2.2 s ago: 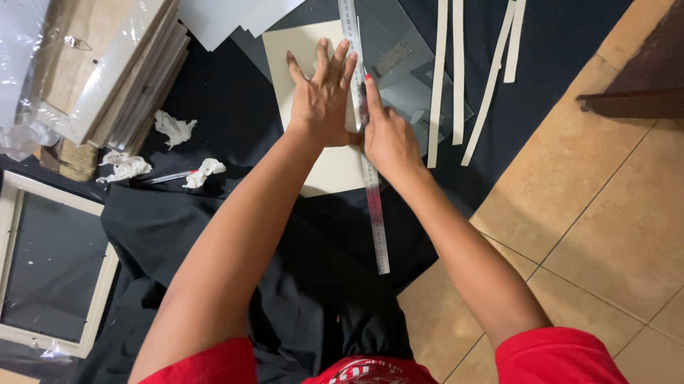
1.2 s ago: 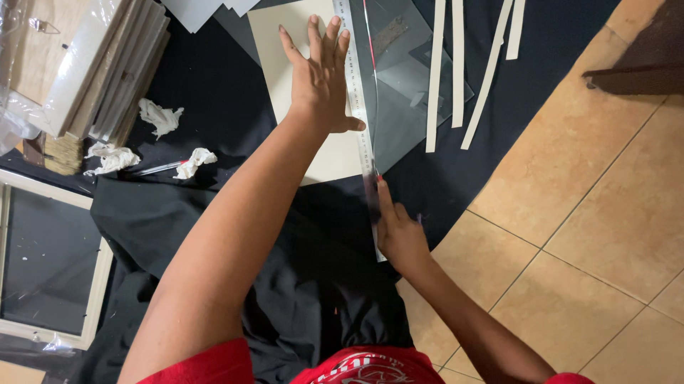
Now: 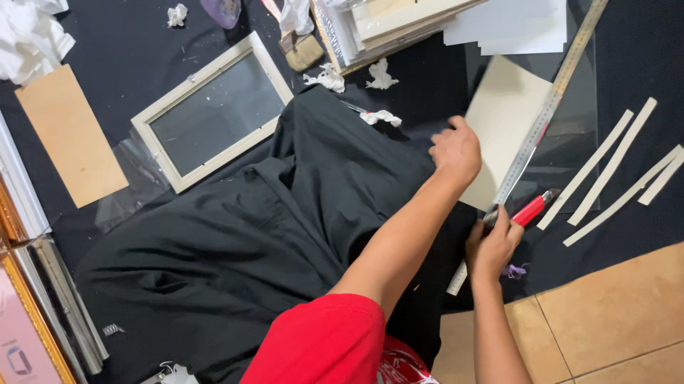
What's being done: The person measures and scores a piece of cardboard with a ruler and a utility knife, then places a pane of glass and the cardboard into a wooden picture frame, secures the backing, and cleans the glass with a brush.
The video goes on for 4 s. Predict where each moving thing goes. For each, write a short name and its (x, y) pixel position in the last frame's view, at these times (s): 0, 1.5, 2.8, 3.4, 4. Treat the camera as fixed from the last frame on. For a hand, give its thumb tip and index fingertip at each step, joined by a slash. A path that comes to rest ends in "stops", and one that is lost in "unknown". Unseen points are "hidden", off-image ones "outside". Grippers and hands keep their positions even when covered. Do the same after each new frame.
red utility knife: (529, 211) hidden (510, 201) stops
metal ruler: (538, 130) hidden (477, 123) stops
cream cardboard sheet with tulip print: (502, 128) (112, 92) (210, 111) (215, 110) (221, 112)
wooden picture frame: (214, 112) (214, 112) (214, 112) (221, 109) (235, 111)
clear plastic sheet: (130, 181) (130, 181) (130, 181) (130, 181) (145, 169)
left hand: (469, 141)/(452, 120) (58, 160)/(66, 157) (206, 151)/(181, 118) (194, 143)/(168, 115) (129, 190)/(93, 202)

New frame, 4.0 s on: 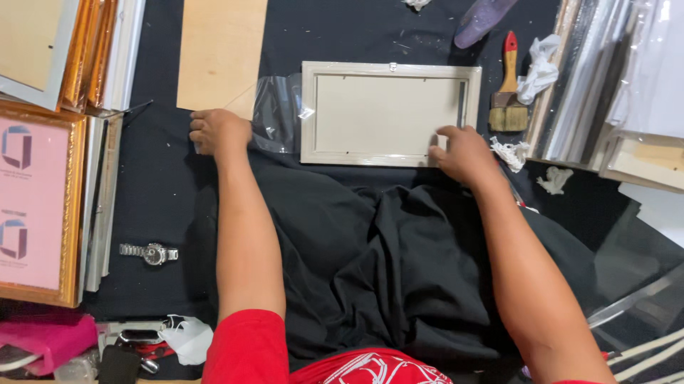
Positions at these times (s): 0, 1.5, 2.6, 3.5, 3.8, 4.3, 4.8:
clear plastic sheet: (267, 115) (388, 110) (446, 125) stops
plywood backing board: (223, 43) (223, 43) (224, 45) (292, 56) (330, 97) (349, 91) (341, 109)
left hand: (241, 128)/(194, 116) (346, 122)/(338, 93) (257, 87)/(201, 74) (235, 114)/(240, 124) (298, 152)/(296, 148) (266, 93)/(266, 82) (278, 106)/(274, 97)
right hand: (434, 149)/(440, 136) (449, 110)/(469, 115) (449, 125)/(487, 123) (454, 81)/(445, 87) (438, 112)/(441, 89) (445, 109)/(455, 85) (455, 119)/(499, 115)

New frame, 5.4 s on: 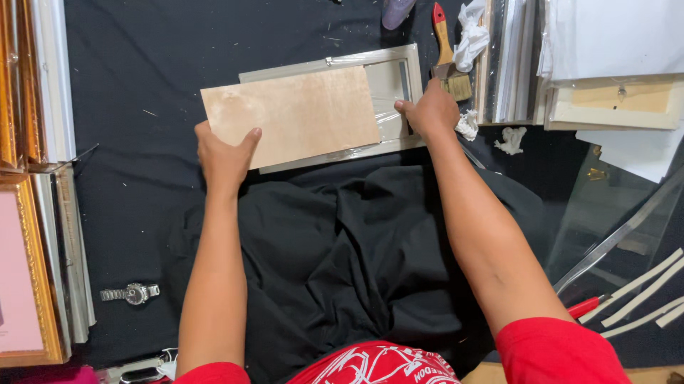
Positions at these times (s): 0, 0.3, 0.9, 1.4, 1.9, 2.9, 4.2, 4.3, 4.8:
wooden picture frame: (337, 110) (337, 110) (337, 110) (337, 110) (337, 110) (333, 105) (321, 106) stops
plywood backing board: (291, 116) (290, 114) (303, 110) (316, 107) (332, 107) (333, 105) (309, 108) (308, 108) (315, 105)
left hand: (253, 128)/(216, 125) (258, 128)/(216, 123) (269, 123)/(226, 112) (282, 121)/(237, 109) (270, 130)/(252, 110) (271, 134)/(259, 103) (258, 117)/(246, 114) (259, 120)/(243, 113) (266, 110)/(249, 107)
right hand: (399, 101)/(436, 84) (399, 101)/(432, 88) (397, 104)/(424, 95) (375, 110)/(426, 95) (389, 114)/(423, 96) (391, 113)/(421, 99) (244, 134)/(282, 87) stops

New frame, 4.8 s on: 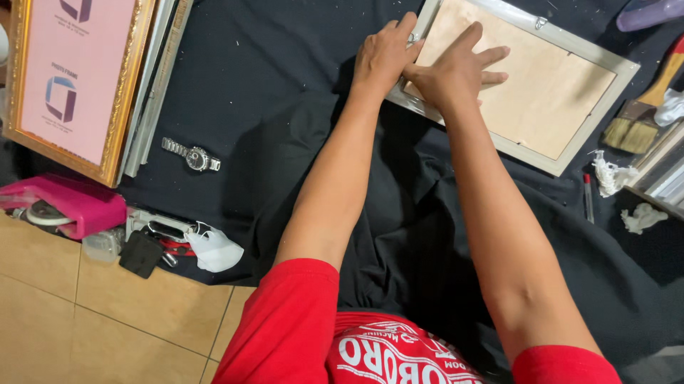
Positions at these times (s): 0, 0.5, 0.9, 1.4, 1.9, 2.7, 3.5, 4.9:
left hand: (422, 43)/(409, 29) (420, 38)/(404, 36) (420, 45)/(406, 35) (405, 87)/(427, 58) (402, 83)/(422, 59) (411, 89)/(439, 65) (400, 80)/(438, 65) (407, 73)/(425, 23)
right hand: (408, 61)/(472, 31) (407, 61)/(470, 30) (402, 66)/(469, 26) (426, 119)/(412, 122) (434, 106)/(404, 115) (436, 108)/(408, 113) (429, 99)/(409, 111) (447, 99)/(445, 56)

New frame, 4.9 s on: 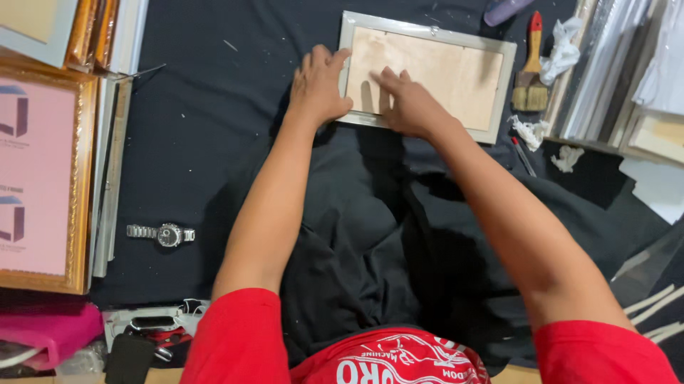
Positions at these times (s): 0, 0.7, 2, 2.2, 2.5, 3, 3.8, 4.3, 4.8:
left hand: (347, 101)/(348, 58) (362, 107)/(382, 81) (362, 97)/(369, 76) (355, 85)/(332, 62) (360, 93)/(347, 62) (373, 87)/(354, 64) (384, 114)/(360, 76) (388, 108)/(364, 61) (392, 95)/(394, 20)
right hand: (387, 112)/(373, 79) (387, 115)/(368, 129) (424, 116)/(419, 92) (425, 119)/(420, 93) (461, 123)/(465, 97) (474, 122)/(499, 93) (455, 117)/(474, 101) (455, 120)/(484, 101) (482, 63)/(472, 36)

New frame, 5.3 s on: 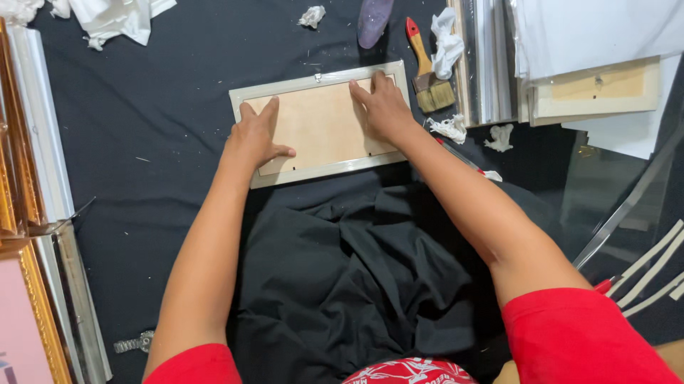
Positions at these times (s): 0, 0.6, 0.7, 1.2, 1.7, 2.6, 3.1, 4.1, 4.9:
wooden picture frame: (323, 124) (323, 124) (323, 125) (323, 123) (318, 125) (321, 123) (325, 123) (316, 131) (308, 128)
paintbrush with red-tipped handle: (425, 68) (433, 37) (405, 62) (429, 126) (406, 123) (275, 108) (428, 132) (444, 133) (441, 102)
left hand: (294, 157)/(275, 101) (237, 158)/(218, 157) (239, 152)/(229, 156) (251, 146)/(234, 145) (238, 142)/(223, 142) (244, 139)/(236, 142) (247, 133)/(236, 139) (141, 147)/(190, 149) (217, 126)/(220, 120)
right hand: (369, 111)/(350, 88) (425, 51)/(432, 50) (391, 56)/(392, 61) (417, 118)/(416, 117) (385, 109)/(387, 110) (275, 106)/(276, 99) (410, 117)/(409, 112) (412, 96)/(424, 96) (425, 61)/(423, 77)

